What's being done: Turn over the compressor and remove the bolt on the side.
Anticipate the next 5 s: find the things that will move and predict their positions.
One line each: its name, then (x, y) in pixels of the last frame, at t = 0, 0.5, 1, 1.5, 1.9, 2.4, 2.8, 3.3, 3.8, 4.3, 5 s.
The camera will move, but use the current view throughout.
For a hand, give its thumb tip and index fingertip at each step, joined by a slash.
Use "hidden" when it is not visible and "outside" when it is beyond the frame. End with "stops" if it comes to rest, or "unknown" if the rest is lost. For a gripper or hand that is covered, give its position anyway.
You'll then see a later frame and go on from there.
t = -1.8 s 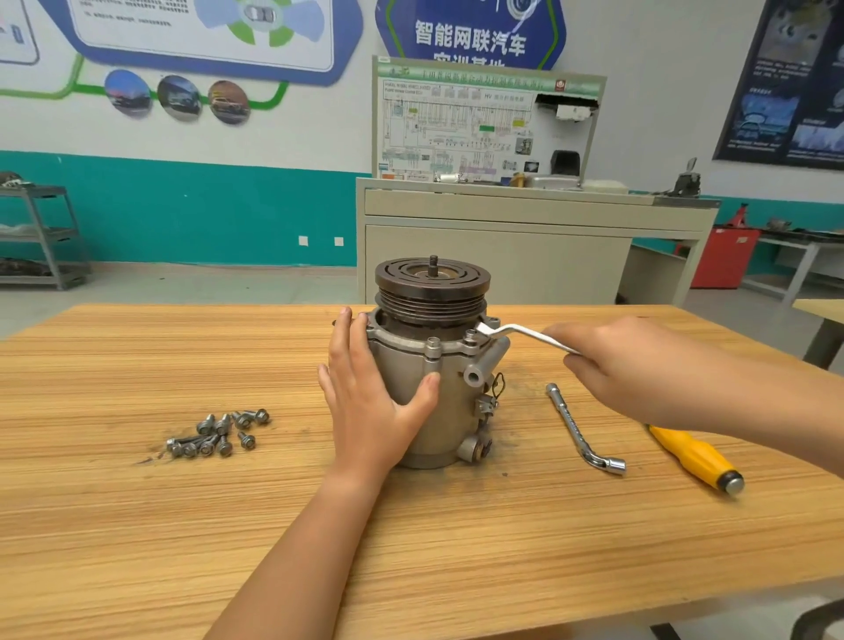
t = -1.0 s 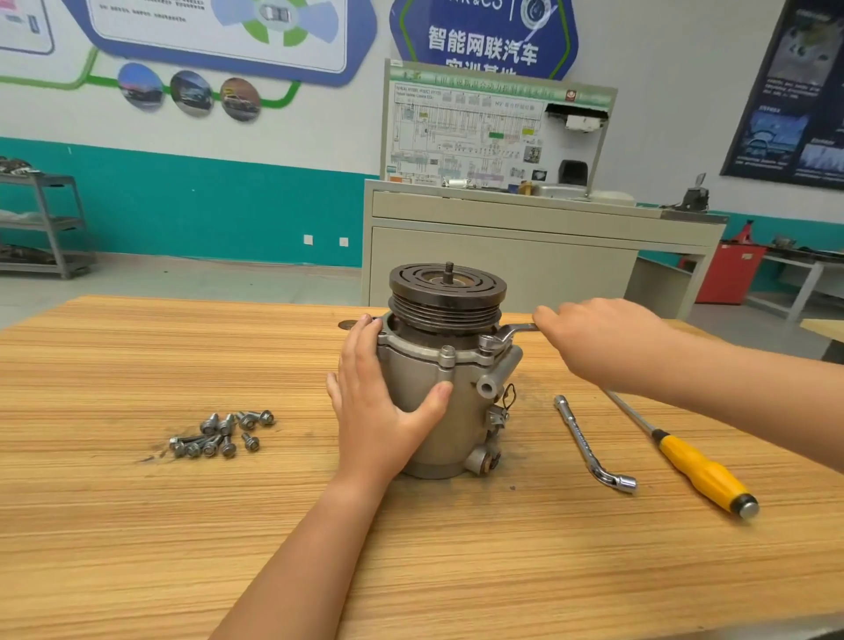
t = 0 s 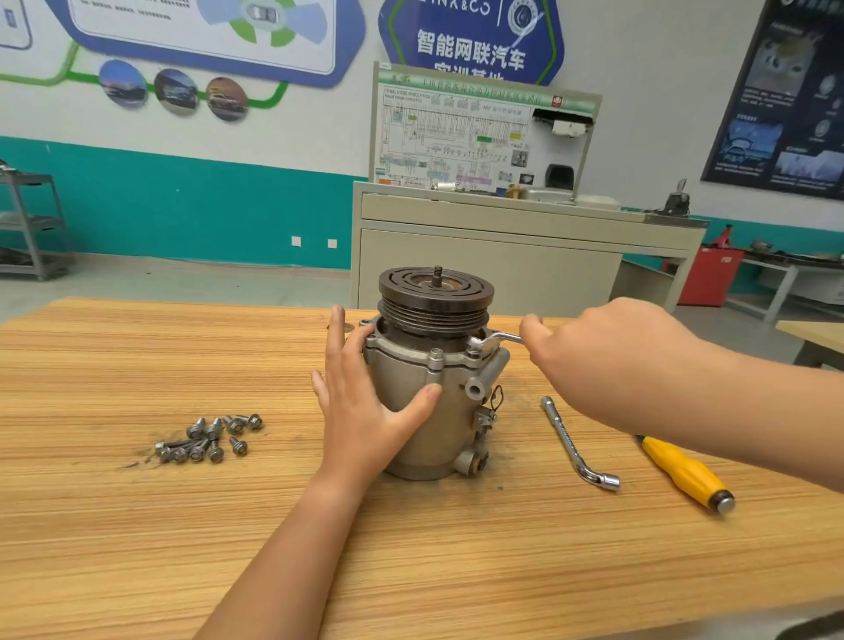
silver offset ring wrench: (517, 339) (520, 324) (540, 309) (528, 343) (508, 346) (503, 322) (551, 276) (682, 402) (520, 339) (507, 335) (507, 347)
left hand: (438, 384)/(378, 316) (438, 383)/(374, 314) (436, 381)/(373, 315) (438, 382)/(372, 317) (435, 381)/(370, 316) (434, 382)/(370, 315) (434, 380)/(369, 317) (435, 382)/(373, 319) (435, 382)/(372, 318) (435, 382)/(371, 319) (394, 360)/(360, 309)
right hand: (560, 335)/(522, 306) (553, 317)/(534, 311) (573, 346)/(545, 294) (568, 346)/(536, 334) (566, 360)/(523, 311) (531, 313)/(516, 311) (543, 293)/(528, 268) (533, 416)/(496, 403) (580, 343)/(534, 331) (571, 348)/(528, 330) (556, 371)/(494, 313)

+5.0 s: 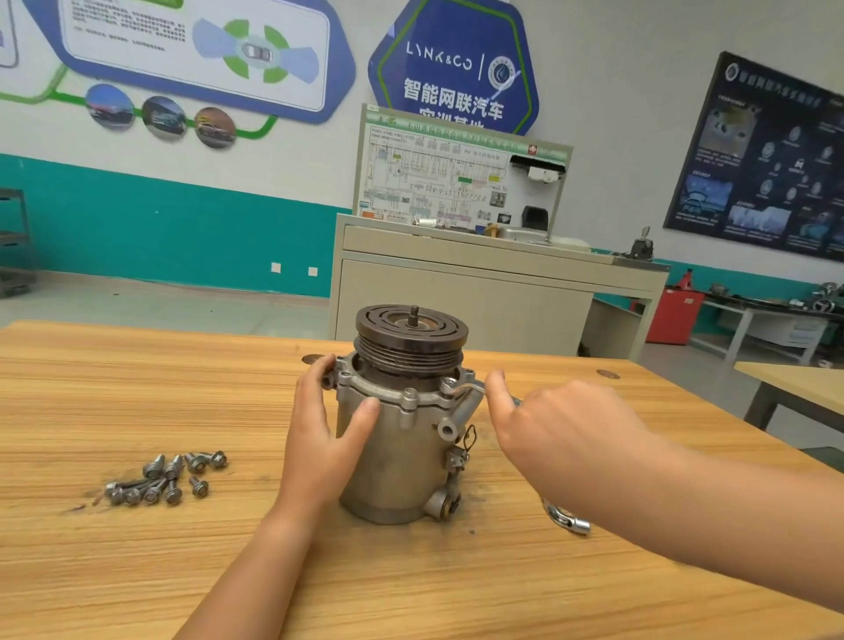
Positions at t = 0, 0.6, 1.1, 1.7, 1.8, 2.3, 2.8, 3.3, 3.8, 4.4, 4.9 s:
silver offset ring wrench: (480, 388) (483, 350) (531, 391) (496, 393) (490, 389) (515, 369) (509, 349) (543, 334) (537, 380) (513, 363) (504, 362)
metal compressor with pulley: (402, 418) (403, 417) (404, 417) (399, 414) (400, 416) (414, 409) stops
left hand: (369, 399)/(336, 346) (347, 375)/(356, 348) (406, 425)/(359, 348) (401, 422)/(353, 346) (410, 422)/(351, 350) (459, 406)/(364, 354) (395, 407)/(375, 357) (392, 416)/(376, 357) (397, 426)/(372, 365) (394, 426)/(370, 365) (387, 431)/(368, 367)
right hand: (526, 413)/(468, 354) (494, 360)/(491, 351) (531, 390)/(510, 364) (553, 411)/(514, 384) (550, 415)/(533, 406) (535, 381)/(543, 392) (541, 347)/(523, 348) (539, 350)/(536, 352) (547, 379)/(529, 382) (536, 377)/(537, 377) (541, 376)/(514, 365)

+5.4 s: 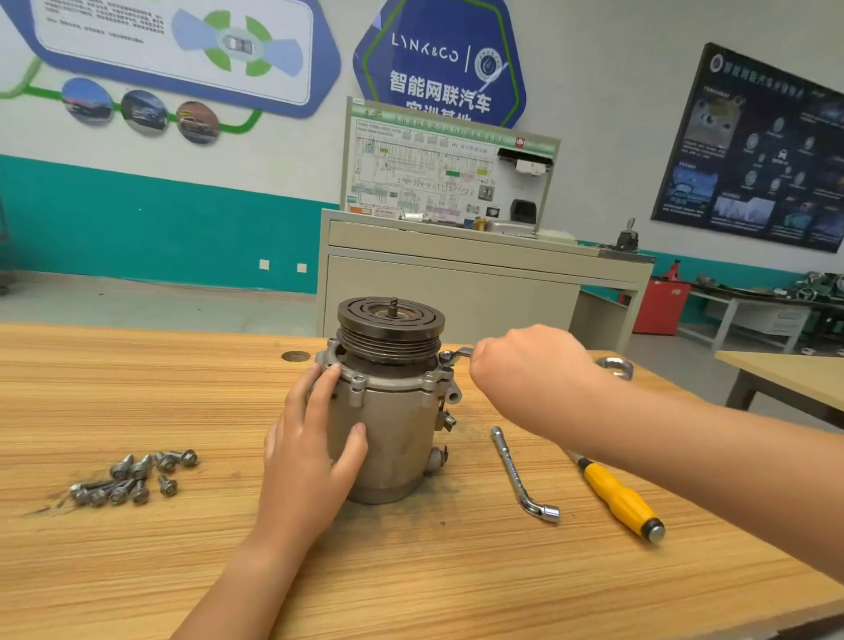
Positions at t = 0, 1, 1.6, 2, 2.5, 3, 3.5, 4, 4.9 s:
silver offset ring wrench: (467, 352) (490, 344) (503, 322) (489, 360) (495, 349) (490, 322) (482, 359) (491, 352) (497, 366)
left hand: (359, 422)/(340, 360) (363, 425)/(342, 359) (362, 420)/(339, 359) (361, 418)/(340, 357) (361, 421)/(341, 357) (360, 420)/(339, 360) (360, 422)/(340, 359) (358, 415)/(342, 361) (383, 427)/(363, 368)
right hand: (505, 362)/(490, 368) (508, 344)/(517, 346) (498, 337)/(494, 330) (526, 365)/(504, 361) (519, 347)/(507, 345) (493, 336)/(487, 322) (516, 366)/(494, 356) (510, 353)/(508, 354) (514, 372)/(503, 368)

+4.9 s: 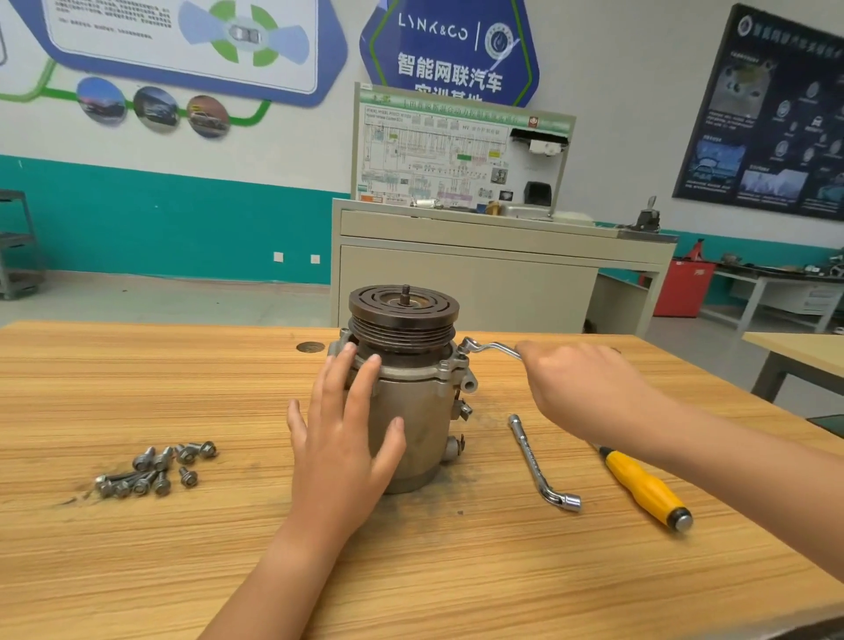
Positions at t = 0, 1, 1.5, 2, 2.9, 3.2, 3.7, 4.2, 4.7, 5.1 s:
silver offset ring wrench: (514, 354) (502, 332) (488, 349) (496, 370) (451, 349) (468, 338) (464, 364) (447, 408) (483, 362) (449, 371)
left hand: (398, 417)/(376, 358) (378, 371)/(383, 371) (371, 369)/(377, 368) (349, 370)/(362, 362) (348, 373)/(361, 357) (348, 376)/(360, 357) (347, 378)/(361, 358) stops
right hand: (532, 359)/(520, 355) (530, 345)/(519, 329) (485, 358)/(487, 356) (487, 368)/(479, 354) (480, 341)/(456, 327) (490, 359)/(481, 346) (510, 378)/(484, 367) (478, 412)/(471, 416) (523, 369)/(501, 373) (496, 377)/(470, 381)

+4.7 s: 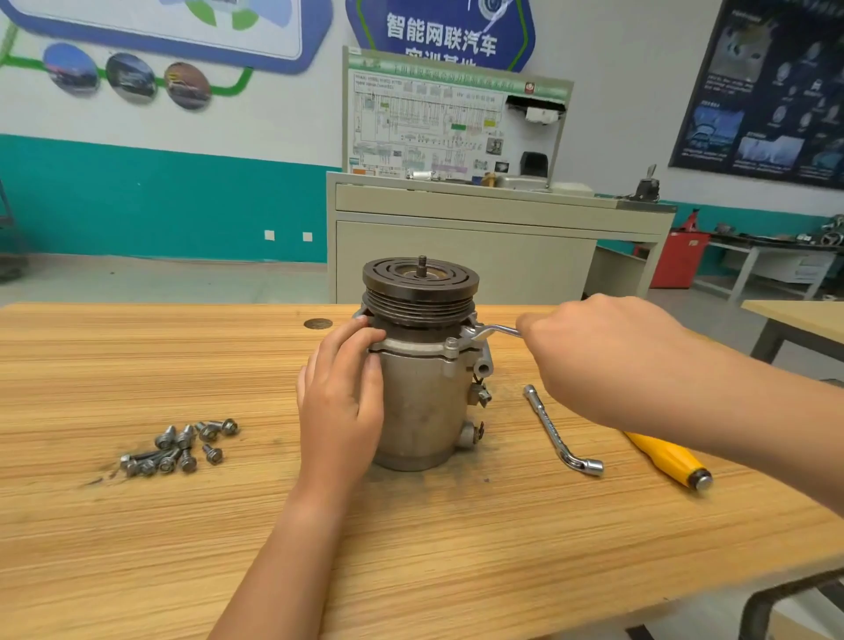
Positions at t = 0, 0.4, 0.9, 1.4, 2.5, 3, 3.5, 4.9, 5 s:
silver offset ring wrench: (514, 331) (481, 340) (494, 324) (506, 305) (484, 300) (579, 387) (576, 407) (608, 426) (608, 426)
chrome L-shaped socket wrench: (551, 431) (551, 431) (551, 431) (551, 431) (551, 431) (551, 431) (551, 431) (527, 234) (522, 231)
left hand: (372, 355)/(385, 332) (372, 356)/(385, 333) (371, 359)/(385, 332) (371, 358)/(385, 331) (372, 360)/(385, 330) (372, 360)/(384, 330) (371, 361)/(381, 331) (206, 346)/(209, 309) (202, 351)/(204, 311)
right hand: (558, 336)/(532, 342) (531, 346)/(503, 350) (531, 320)/(513, 317) (544, 329)/(521, 305) (507, 292)/(497, 290) (580, 393)/(574, 385) (577, 404)/(580, 404) (541, 155)/(573, 184) (534, 159)/(561, 184)

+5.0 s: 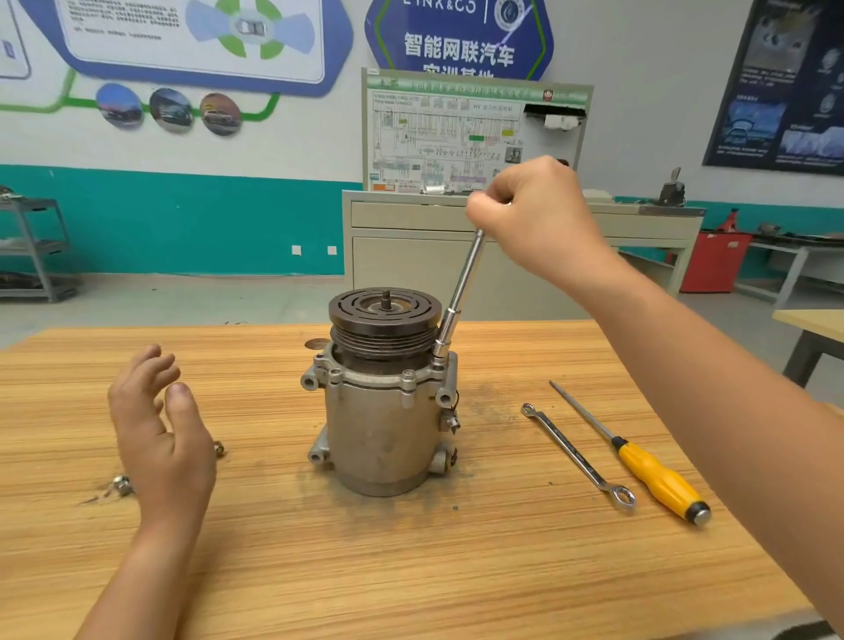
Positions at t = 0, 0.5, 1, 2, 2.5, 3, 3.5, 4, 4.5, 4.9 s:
chrome L-shaped socket wrench: (468, 268) (436, 265) (445, 263) (452, 272) (447, 269) (453, 271) (449, 271) (454, 267) (447, 268) (441, 269)
left hand: (174, 385)/(179, 347) (360, 207)/(385, 198) (454, 164)/(477, 146) (470, 284)/(467, 284) (458, 262)/(457, 270) (465, 265)/(479, 277) (460, 270)/(470, 278) (456, 277)/(462, 270) (462, 279)/(470, 274) (457, 273)/(468, 276)
right hand: (479, 198)/(503, 223) (414, 204)/(442, 217) (422, 213)/(431, 224) (434, 204)/(459, 180) (414, 192)/(418, 189) (428, 190)/(440, 180) (421, 215)/(434, 216) (448, 203)/(448, 196) (428, 225)/(426, 244) (426, 236)/(444, 238)

